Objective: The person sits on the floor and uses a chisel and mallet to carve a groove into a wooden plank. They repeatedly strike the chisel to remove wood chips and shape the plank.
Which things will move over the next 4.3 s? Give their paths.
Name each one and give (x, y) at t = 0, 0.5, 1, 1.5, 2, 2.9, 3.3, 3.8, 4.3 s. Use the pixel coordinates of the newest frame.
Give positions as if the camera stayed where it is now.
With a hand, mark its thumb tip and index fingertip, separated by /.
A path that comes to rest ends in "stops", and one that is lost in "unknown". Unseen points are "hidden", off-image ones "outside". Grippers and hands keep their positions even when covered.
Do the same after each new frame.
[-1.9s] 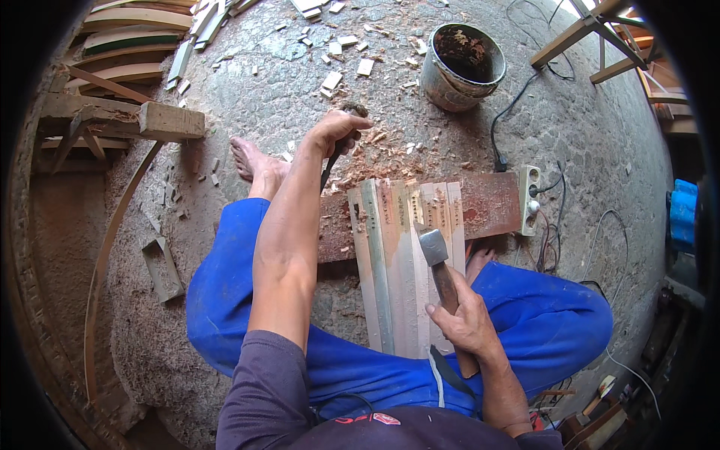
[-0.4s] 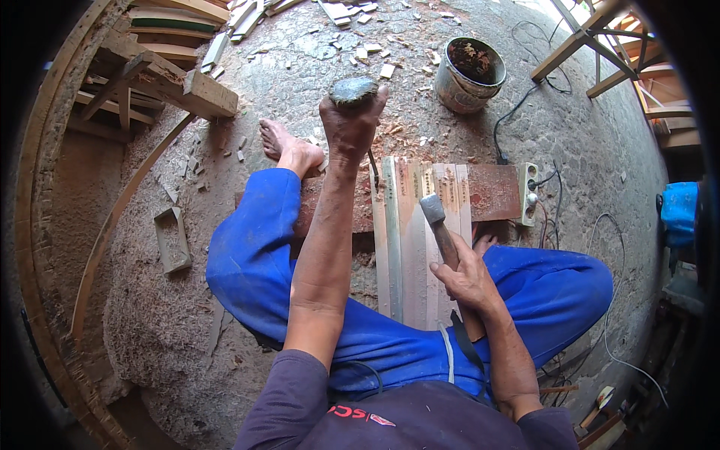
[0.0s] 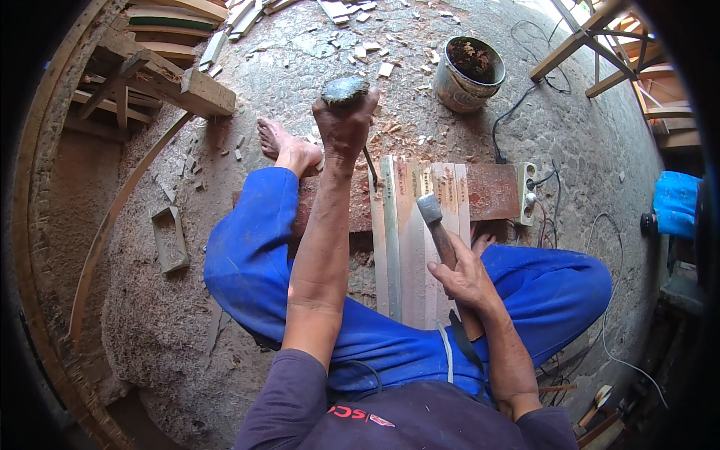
wooden-handled steel chisel: (353, 118) (360, 118) (369, 115) (363, 123) (368, 126) (370, 128) (382, 203) (371, 122) (360, 141)
small wooden-handled hatchet: (443, 242) (449, 235) (453, 135) (407, 125) (408, 122) (455, 63) (426, 188) (412, 116) (461, 234)
left hand: (375, 94)/(370, 95) (387, 95)/(384, 105) (397, 109)/(389, 107) (399, 106)/(389, 97) (401, 116)/(389, 106) (396, 125)/(389, 125) (412, 182)/(402, 169) (398, 99)/(388, 89) (386, 107)/(378, 113)
right hand: (433, 267)/(440, 233) (437, 264)/(444, 228) (446, 194)/(470, 112) (432, 167)/(424, 116) (433, 165)/(426, 130) (454, 144)/(471, 33) (448, 223)/(437, 173) (445, 147)/(427, 111) (446, 255)/(453, 225)

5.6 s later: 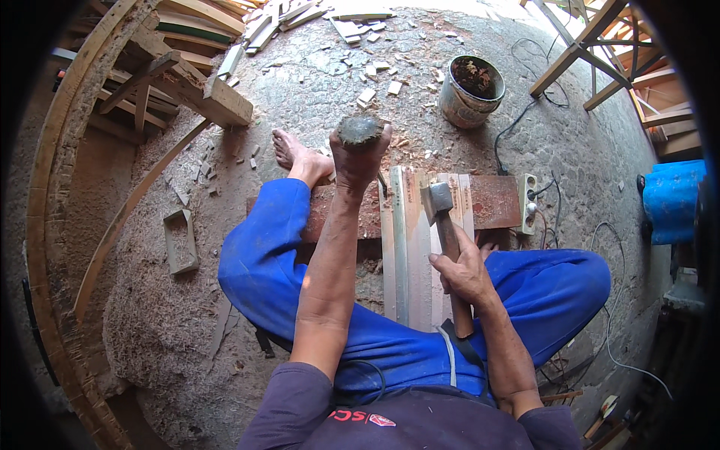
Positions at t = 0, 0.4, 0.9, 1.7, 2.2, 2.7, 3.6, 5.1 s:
wooden-handled steel chisel: (364, 144) (377, 155) (379, 153) (385, 168) (381, 184) (389, 157) (387, 117) (377, 139)
small wooden-handled hatchet: (448, 236) (468, 172) (454, 128) (422, 168) (419, 185) (421, 82) (406, 96) (420, 81)
left hand: (392, 132)/(381, 138) (407, 149)/(395, 144) (403, 149)/(397, 142) (423, 154)/(417, 139) (412, 169)/(405, 162) (412, 145)/(404, 143) (402, 100)/(396, 92) (388, 109)/(386, 111)
right hand: (434, 258)/(443, 223) (458, 214)/(485, 152) (456, 177)/(485, 95) (448, 203)/(440, 161) (450, 218)/(435, 177) (443, 123)/(434, 74) (436, 105)/(415, 90) (443, 99)/(424, 78)

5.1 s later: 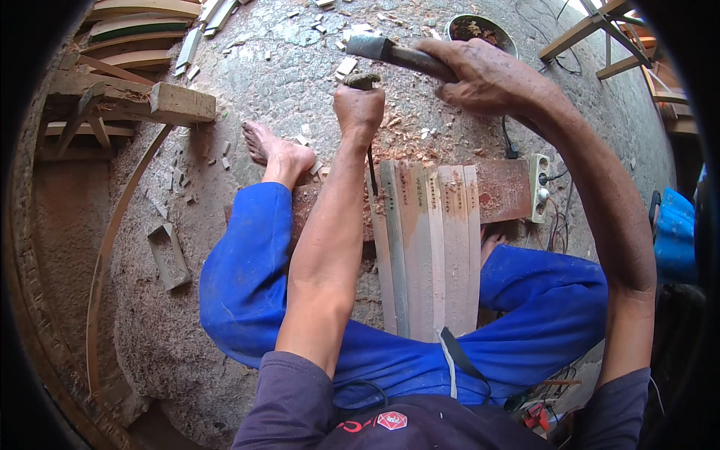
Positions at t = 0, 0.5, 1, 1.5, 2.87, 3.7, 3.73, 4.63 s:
wooden-handled steel chisel: (364, 126) (369, 120) (361, 128) (296, 49) (161, 153) (253, 260) (271, 271) (318, 331)
small wooden-handled hatchet: (414, 60) (549, 153) (575, 197) (461, 264) (427, 215) (433, 210) (433, 212) (428, 214)
small purple utility knife: hidden hidden hidden hidden hidden (223, 362) (223, 362) (249, 308)
left hand: (375, 89)/(373, 90) (384, 99)/(381, 98) (374, 96)/(371, 100) outside (167, 103)/(150, 80) (261, 275)/(243, 265) (277, 285)/(259, 274) (261, 307)/(249, 307)
right hand: (447, 83)/(419, 55) (542, 194)/(546, 133) (555, 228)/(560, 185) (470, 291)/(470, 273) (428, 245)/(436, 216) (433, 238)/(442, 209) (433, 237)/(441, 209) (431, 244)/(441, 216)

